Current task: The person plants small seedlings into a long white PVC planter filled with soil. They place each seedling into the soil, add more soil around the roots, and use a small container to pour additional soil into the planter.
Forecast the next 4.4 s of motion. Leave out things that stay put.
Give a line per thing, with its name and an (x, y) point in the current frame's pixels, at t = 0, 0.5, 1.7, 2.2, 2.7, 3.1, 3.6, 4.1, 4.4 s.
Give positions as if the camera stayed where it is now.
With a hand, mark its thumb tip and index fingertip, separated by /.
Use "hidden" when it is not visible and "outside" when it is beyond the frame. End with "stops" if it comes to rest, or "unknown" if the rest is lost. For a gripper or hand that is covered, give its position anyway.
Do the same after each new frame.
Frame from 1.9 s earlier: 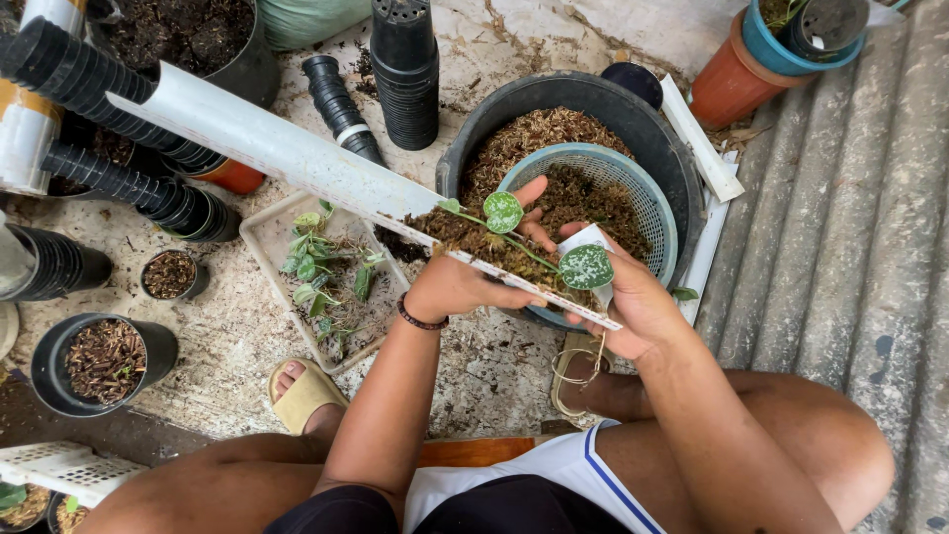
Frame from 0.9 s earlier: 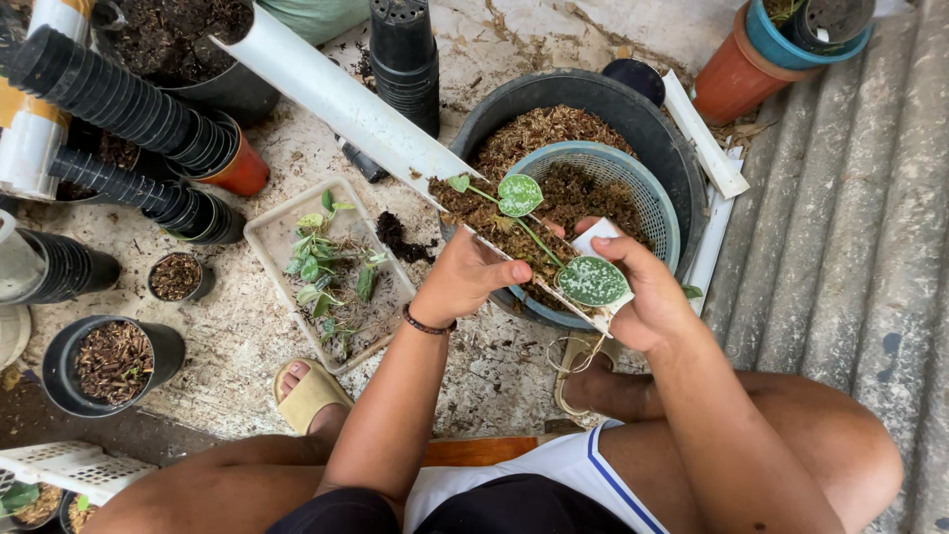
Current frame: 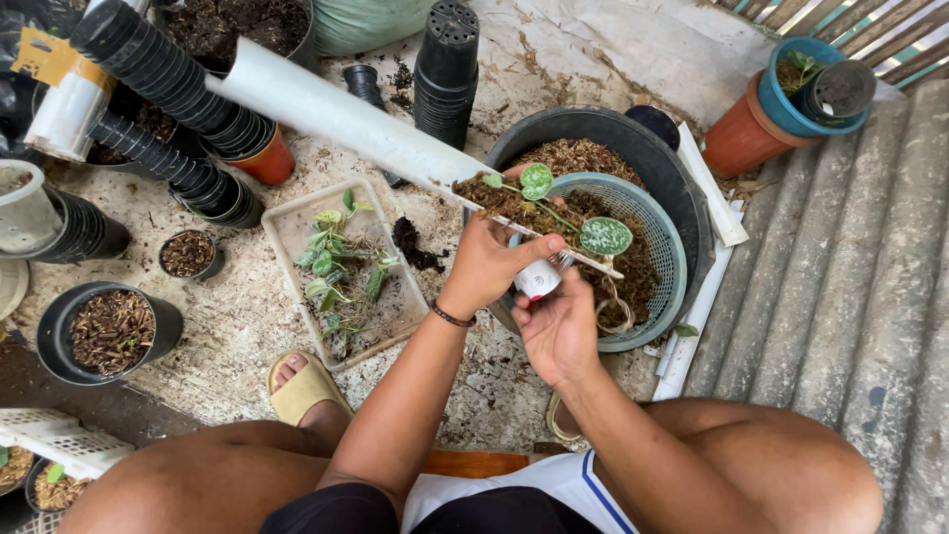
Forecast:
white PVC half-pipe planter with moss and seedling: (427, 163) (420, 165) (470, 168) (474, 174) (474, 182) (471, 188) (440, 144) (443, 140) (438, 157)
small roll of clear plastic wrap: (537, 280) (533, 295) (618, 212) (628, 221) (589, 243) (589, 236) (542, 240) (566, 281) (617, 235)
left hand: (561, 243)/(535, 171) (541, 237)/(522, 180) (564, 278)/(557, 193) (559, 286)/(559, 192) (550, 282)/(556, 225) (538, 255)/(554, 225) (532, 197)/(536, 173) (549, 208)/(546, 186) (539, 255)/(526, 227)
right hand: (564, 273)/(541, 266) (531, 307)/(570, 268) (600, 240)/(632, 190) (607, 244)/(633, 209) (584, 254)/(577, 219) (588, 244)/(572, 215) (559, 242)/(546, 225) (569, 315)/(570, 247) (608, 278)/(643, 204)

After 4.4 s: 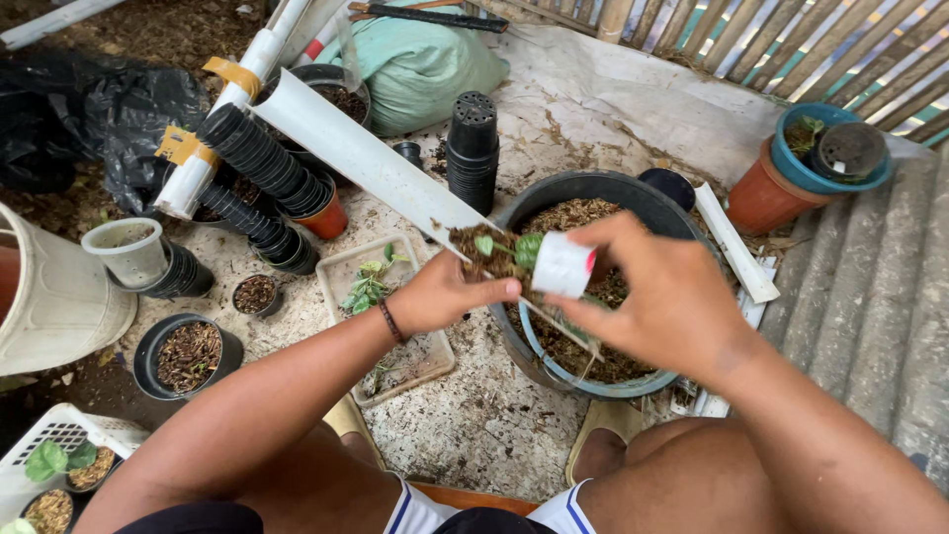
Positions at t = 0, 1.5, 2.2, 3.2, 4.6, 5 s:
white PVC half-pipe planter with moss and seedling: (433, 211) (362, 221) (396, 232) (400, 231) (425, 216) (427, 217)
small roll of clear plastic wrap: (562, 266) (456, 287) (548, 191) (501, 228) (508, 230) (512, 232)
left hand: (517, 289)/(513, 267) (464, 240)/(441, 199) (477, 282)/(472, 234) (456, 270)/(465, 221) (464, 269)/(472, 221) (464, 254)/(474, 226)
right hand: (558, 302)/(581, 240) (465, 297)/(474, 264) (533, 224)/(570, 169) (500, 244)/(497, 206) (516, 261)/(489, 258) (516, 262)/(491, 258)

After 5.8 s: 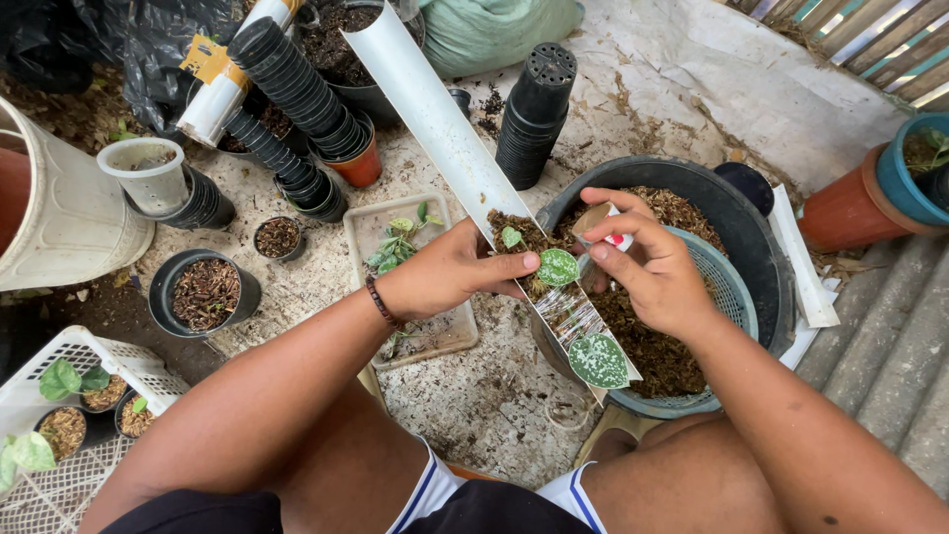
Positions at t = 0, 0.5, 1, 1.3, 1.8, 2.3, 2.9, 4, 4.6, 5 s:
white PVC half-pipe planter with moss and seedling: (489, 200) (486, 198) (468, 188) (440, 177) (431, 174) (441, 174) (460, 187) (454, 191) (425, 184) (428, 181)
small roll of clear plastic wrap: (605, 230) (628, 221) (618, 283) (525, 334) (526, 310) (543, 265) (604, 201) (577, 283) (548, 286) (563, 266)
left hand: (532, 259)/(546, 239) (531, 256)/(543, 230) (532, 239)/(523, 216) (517, 210)/(509, 202) (504, 194)/(496, 182) (506, 199)/(504, 188) (519, 226)/(513, 196) (522, 222)/(510, 202) (509, 206)/(496, 192) (504, 201)/(493, 186)
right hand: (600, 251)/(591, 240) (624, 244)/(620, 232) (589, 314)/(622, 242) (518, 361)/(533, 304) (520, 339)/(541, 292) (547, 278)/(548, 252) (601, 233)/(611, 177) (577, 319)/(593, 254) (539, 314)/(574, 266) (558, 292)/(584, 251)

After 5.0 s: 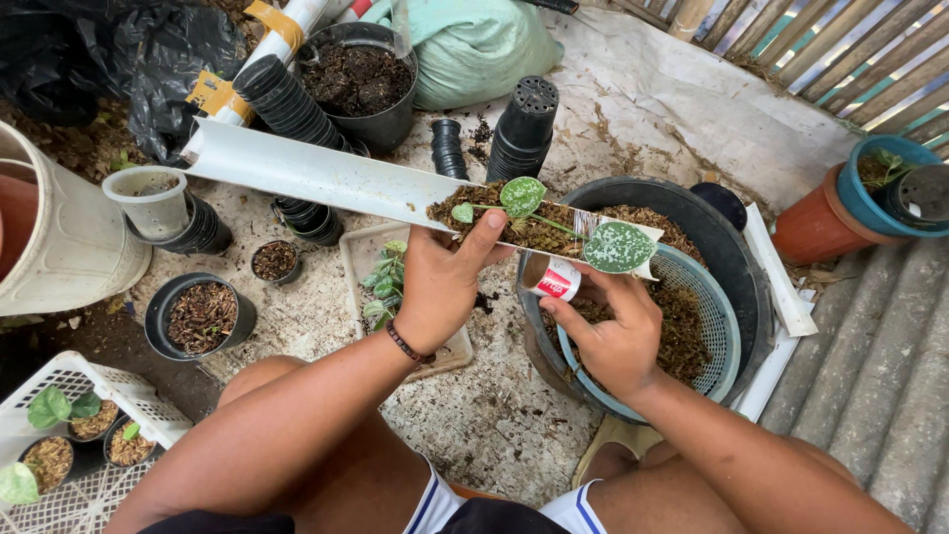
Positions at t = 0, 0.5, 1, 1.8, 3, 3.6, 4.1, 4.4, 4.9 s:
white PVC half-pipe planter with moss and seedling: (423, 200) (450, 198) (459, 201) (473, 189) (486, 176) (513, 177) (539, 189) (556, 198) (567, 210)
small roll of clear plastic wrap: (552, 277) (578, 266) (605, 253) (584, 283) (568, 281) (561, 303) hidden hidden hidden
left hand: (494, 217)/(483, 204) (494, 222)/(491, 209) (500, 241)/(498, 219) (516, 247)/(511, 178) (490, 239)/(530, 241) (494, 246)/(525, 253) (519, 256)/(547, 260) (533, 269)/(548, 261) (536, 274)/(554, 294)
right hand: (548, 302)/(571, 263) (569, 290)/(584, 245) (604, 290)/(615, 235) (600, 302)/(579, 264) (575, 287)/(572, 260) (569, 305)/(559, 288) (575, 306)/(578, 281) (558, 285)/(571, 272) (558, 312)/(567, 289)

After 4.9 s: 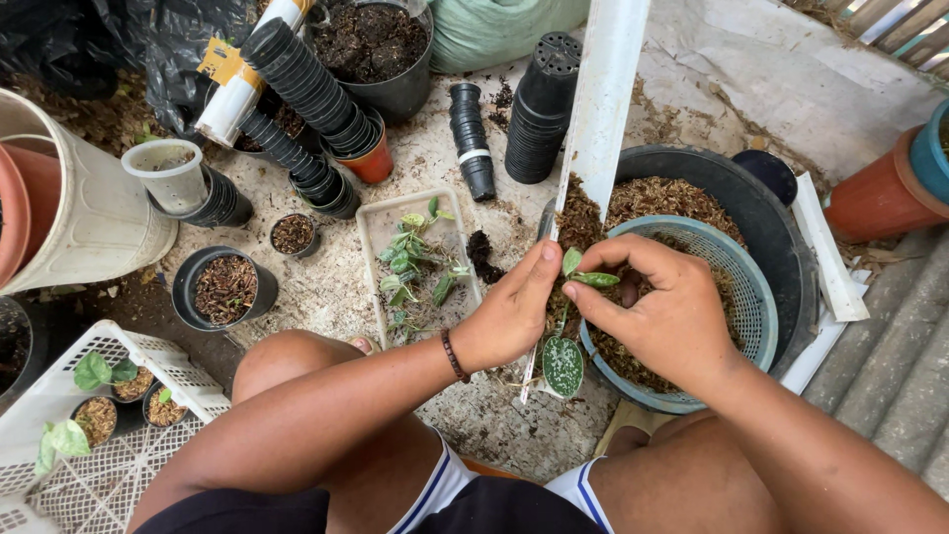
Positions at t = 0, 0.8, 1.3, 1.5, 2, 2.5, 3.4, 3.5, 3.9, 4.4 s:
white PVC half-pipe planter with moss and seedling: (587, 178) (613, 194) (616, 196) (606, 184) (588, 174) (586, 178) (592, 178) (593, 178) (590, 177) (568, 163)
left hand: (551, 250)/(571, 270) (563, 256)/(584, 286) (561, 255)/(587, 283) (553, 249)/(576, 257) (566, 261)/(590, 242) (564, 265)/(587, 245) (567, 265)/(589, 250) (567, 265)/(589, 252) (565, 264)/(589, 247) (549, 247)/(581, 238)
right hand: (574, 292)/(584, 267) (577, 323)/(574, 298) (575, 324)/(571, 301) (577, 295)/(590, 274) (586, 280)/(601, 257) (583, 274)/(595, 260) (583, 290)/(600, 267) (584, 291)/(600, 269) (581, 287)/(598, 268) (593, 273)/(601, 233)

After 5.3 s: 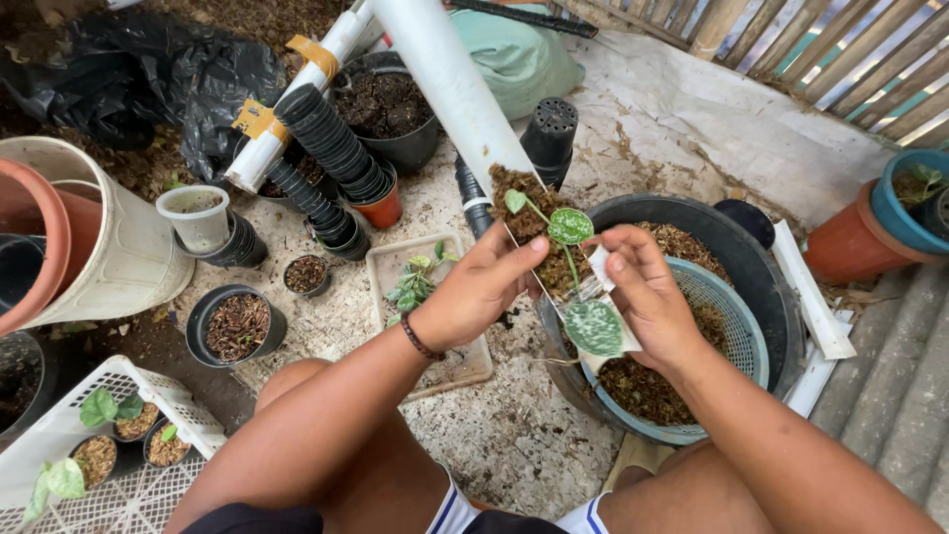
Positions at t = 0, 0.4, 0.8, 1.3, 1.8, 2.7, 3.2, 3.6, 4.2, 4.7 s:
white PVC half-pipe planter with moss and seedling: (501, 171) (456, 188) (422, 204) (419, 198) (423, 195) (465, 203) (465, 209) (464, 213) (422, 200) (449, 203)
small roll of clear plastic wrap: (601, 267) (566, 281) (546, 273) (533, 285) (533, 320) (653, 231) (618, 241) (603, 236) (530, 311) (629, 292)
left hand: (539, 240)/(552, 231) (555, 259)/(554, 228) (545, 245)/(532, 226) (545, 239)/(532, 221) (543, 243)/(526, 221) (555, 299)/(553, 246) (549, 304)/(545, 234) (543, 294)/(547, 224) (539, 252)/(517, 206) (552, 283)/(540, 235)
right hand: (612, 259)/(603, 240) (594, 264)/(565, 260) (553, 281)/(541, 263) (538, 302)/(554, 258) (536, 352)/(548, 300) (636, 260)/(649, 201) (614, 257)/(619, 211) (607, 250)/(604, 216) (529, 331)/(546, 277) (602, 310)/(650, 255)

